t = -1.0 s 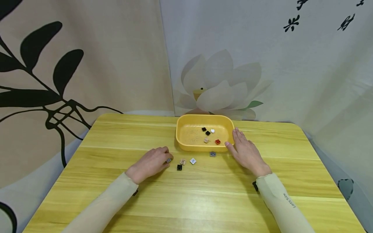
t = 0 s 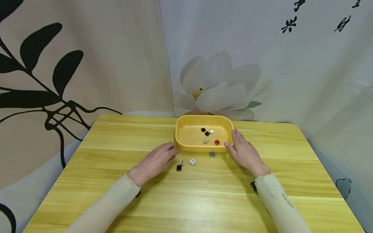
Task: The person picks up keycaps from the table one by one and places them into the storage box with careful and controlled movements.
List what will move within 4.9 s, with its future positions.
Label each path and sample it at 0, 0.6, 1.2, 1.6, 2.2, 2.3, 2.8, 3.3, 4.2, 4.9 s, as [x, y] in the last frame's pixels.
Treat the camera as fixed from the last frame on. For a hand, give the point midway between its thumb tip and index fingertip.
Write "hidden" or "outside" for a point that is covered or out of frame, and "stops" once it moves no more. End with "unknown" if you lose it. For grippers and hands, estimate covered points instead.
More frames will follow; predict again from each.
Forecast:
left hand: [173, 156] [185, 140] [194, 133] [193, 134] [194, 135] [194, 135] [195, 132] [193, 144] [186, 164] [181, 170]

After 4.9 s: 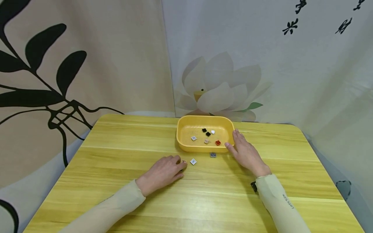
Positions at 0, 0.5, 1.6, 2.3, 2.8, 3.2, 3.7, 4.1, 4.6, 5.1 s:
black keycap: [180, 165] [180, 163] hidden [195, 133] [200, 132] [201, 134] [199, 139] stops
left hand: [181, 170] [178, 170] [184, 152] [193, 133] [198, 132] [199, 133] [198, 134] [200, 131] [197, 135] [191, 149]

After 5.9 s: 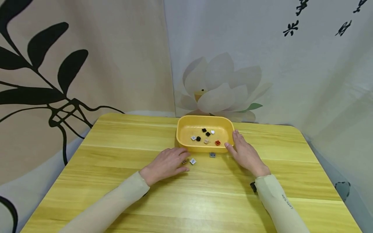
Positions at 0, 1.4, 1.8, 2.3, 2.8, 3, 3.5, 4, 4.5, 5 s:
pink keycap: [184, 162] hidden hidden hidden hidden hidden hidden [195, 138] stops
left hand: [186, 161] [186, 165] [185, 165] [185, 165] [181, 163] [179, 162] [183, 149] [192, 139] stops

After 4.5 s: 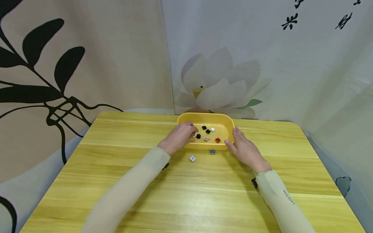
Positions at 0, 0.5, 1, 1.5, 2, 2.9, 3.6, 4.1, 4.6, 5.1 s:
left hand: [193, 134] [190, 135] [190, 135] [193, 134] [194, 134] [199, 154] [199, 164] [195, 161] [190, 160] [188, 161]

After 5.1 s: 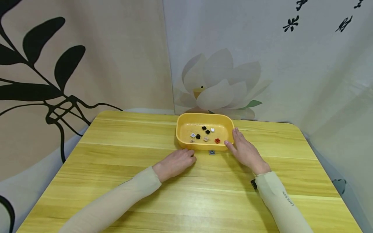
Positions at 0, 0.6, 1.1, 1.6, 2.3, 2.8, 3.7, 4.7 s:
yellow storage box: [205, 131] [205, 131] [205, 131] [205, 131] [205, 131] [205, 131] hidden [196, 131]
left hand: [187, 161] [190, 155] [190, 147] [194, 140] [198, 135] [200, 133] [196, 130] [174, 130]

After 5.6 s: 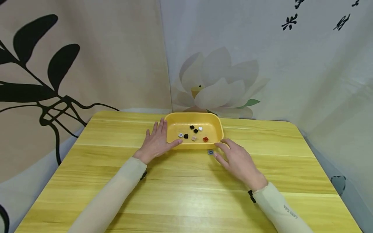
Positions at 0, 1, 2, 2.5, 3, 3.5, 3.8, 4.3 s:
gray keycap: [210, 152] hidden [215, 150] [217, 138] [214, 133] [211, 132] [209, 134] hidden
right hand: [211, 150] [203, 157] [209, 151] [211, 139] [208, 133] [204, 134] stops

